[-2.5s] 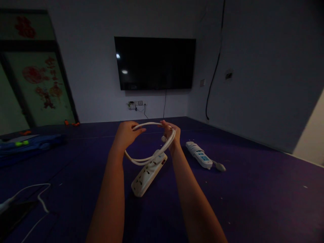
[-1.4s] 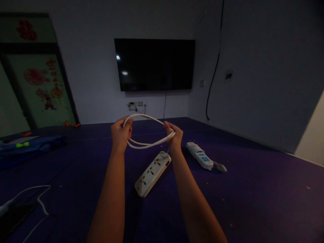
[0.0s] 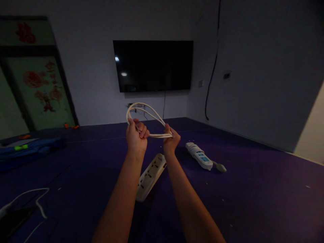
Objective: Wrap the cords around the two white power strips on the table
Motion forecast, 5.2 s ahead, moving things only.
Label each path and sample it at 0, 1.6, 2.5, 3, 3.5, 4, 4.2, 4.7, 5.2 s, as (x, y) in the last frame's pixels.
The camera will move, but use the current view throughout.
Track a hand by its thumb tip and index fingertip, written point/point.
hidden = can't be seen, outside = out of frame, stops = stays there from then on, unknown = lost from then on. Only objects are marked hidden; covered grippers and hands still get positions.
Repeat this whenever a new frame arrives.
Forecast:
white power strip with white sockets: (150, 178) (150, 183) (148, 184) (146, 184) (145, 185) (142, 186) (143, 185) (144, 187) (144, 187)
left hand: (129, 116)/(138, 122) (156, 138)/(154, 133) (165, 147)/(161, 146) (155, 124)/(151, 124) (153, 123)/(145, 120) (138, 142)/(132, 141) (136, 135)/(133, 140) (136, 125)/(137, 138) (140, 124)/(139, 130)
right hand: (167, 125)/(163, 130) (148, 135)/(150, 141) (158, 129)/(160, 130) (153, 126)/(146, 129) (143, 142)/(141, 136) (149, 134)/(149, 131) (155, 129)/(155, 130) (153, 130)/(155, 133) (156, 129)/(154, 133)

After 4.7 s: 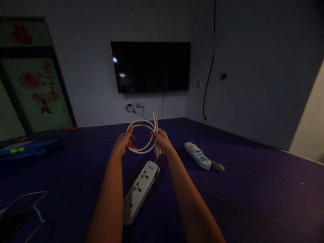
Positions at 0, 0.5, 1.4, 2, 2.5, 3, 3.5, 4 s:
left hand: (133, 125)/(134, 139) (137, 125)/(136, 131) (137, 123)/(139, 129) (134, 125)/(135, 129) (132, 123)/(134, 128) (142, 127)/(139, 128) (137, 124)/(133, 125) (135, 125)/(131, 124)
right hand: (151, 131)/(152, 134) (153, 130)/(152, 134) (154, 139)/(152, 141) (155, 135)/(153, 135) (154, 133)/(152, 138) (146, 134)/(152, 145) (149, 134)/(150, 142) (152, 131)/(150, 138)

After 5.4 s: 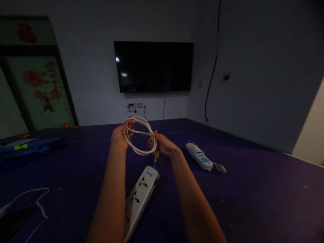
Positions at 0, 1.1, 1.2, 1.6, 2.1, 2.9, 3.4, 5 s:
white power strip with white sockets: (141, 196) (136, 193) (136, 194) (136, 193) (156, 187) (152, 187) (149, 179) hidden
left hand: (128, 121)/(129, 120) (106, 116)/(104, 116) (99, 115)/(97, 118) (101, 115)/(98, 118) (131, 129)/(129, 129) (128, 200)/(133, 195) (118, 202)/(123, 179) unknown
right hand: (153, 129)/(146, 137) (148, 134)/(149, 148) (147, 135)/(148, 148) (149, 136)/(148, 149) (160, 137)/(157, 148) (154, 152)/(160, 161) (155, 168)/(153, 166) (172, 156)/(169, 163)

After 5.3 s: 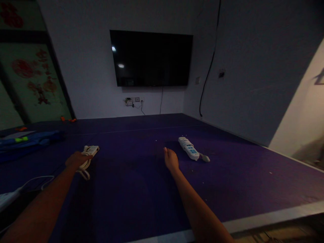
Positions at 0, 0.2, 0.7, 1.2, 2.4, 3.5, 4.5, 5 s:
white power strip with blue sockets: (189, 148) (189, 148) (189, 148) (188, 148) (181, 124) (160, 123) (139, 119) (135, 120)
left hand: (95, 147)/(80, 154) (96, 154)/(80, 154) (129, 118)/(128, 118) (130, 120)/(131, 122) (125, 114)/(128, 117) (154, 121)/(154, 127) (146, 115)/(147, 115) (137, 112)/(139, 117)
right hand: (165, 148)/(163, 155) (165, 148)/(163, 155) (162, 150)/(161, 152) (178, 145)/(185, 137) (178, 121)/(182, 118) (157, 119)/(157, 118) (143, 129)/(147, 115) (147, 129)/(143, 131)

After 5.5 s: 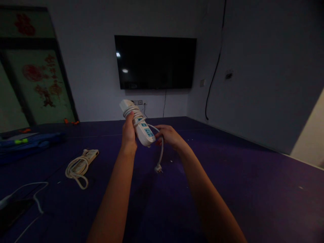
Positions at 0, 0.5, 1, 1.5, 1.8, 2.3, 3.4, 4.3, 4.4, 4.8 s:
white power strip with blue sockets: (137, 122) (136, 121) (137, 119) (136, 117) (137, 116) (136, 115) (124, 119) (110, 116) (108, 116) (108, 113)
left hand: (134, 112)/(140, 115) (131, 111)/(138, 112) (132, 110)/(139, 112) (135, 109)/(140, 109) (134, 110)/(140, 112) (135, 109)/(138, 113) (114, 111)/(124, 114) (96, 114)/(111, 112) (96, 114)/(110, 113) (107, 111)/(105, 110)
right hand: (157, 134)/(151, 129) (157, 129)/(149, 127) (154, 122)/(145, 127) (149, 129)/(143, 130) (146, 141)/(145, 122) (148, 134)/(151, 117) (171, 116)/(169, 117) (157, 145)/(160, 150) (157, 148)/(161, 154) (174, 128)/(171, 132)

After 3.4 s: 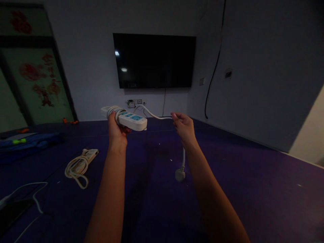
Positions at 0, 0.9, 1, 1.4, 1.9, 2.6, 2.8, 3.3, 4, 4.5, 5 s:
white power strip with blue sockets: (124, 118) (109, 115) (107, 114) (108, 112) (114, 117) (119, 118) (121, 119) (132, 120) (135, 120) (127, 120) (139, 121)
left hand: (113, 109)/(124, 113) (96, 113)/(111, 110) (95, 113)/(109, 112) (106, 109)/(104, 108) (100, 110)/(110, 106) (105, 109)/(116, 106) (108, 109)/(119, 107) (124, 108)/(133, 109) (125, 109)/(134, 111) (113, 110)/(125, 107) unknown
right hand: (171, 114)/(169, 116) (157, 144)/(160, 149) (157, 146)/(161, 152) (175, 126)/(172, 131) (186, 110)/(181, 117) (169, 125)/(167, 131) (168, 126)/(168, 133) (168, 117)/(164, 120) (159, 129)/(150, 119) (156, 137)/(146, 129) (148, 125)/(146, 120)

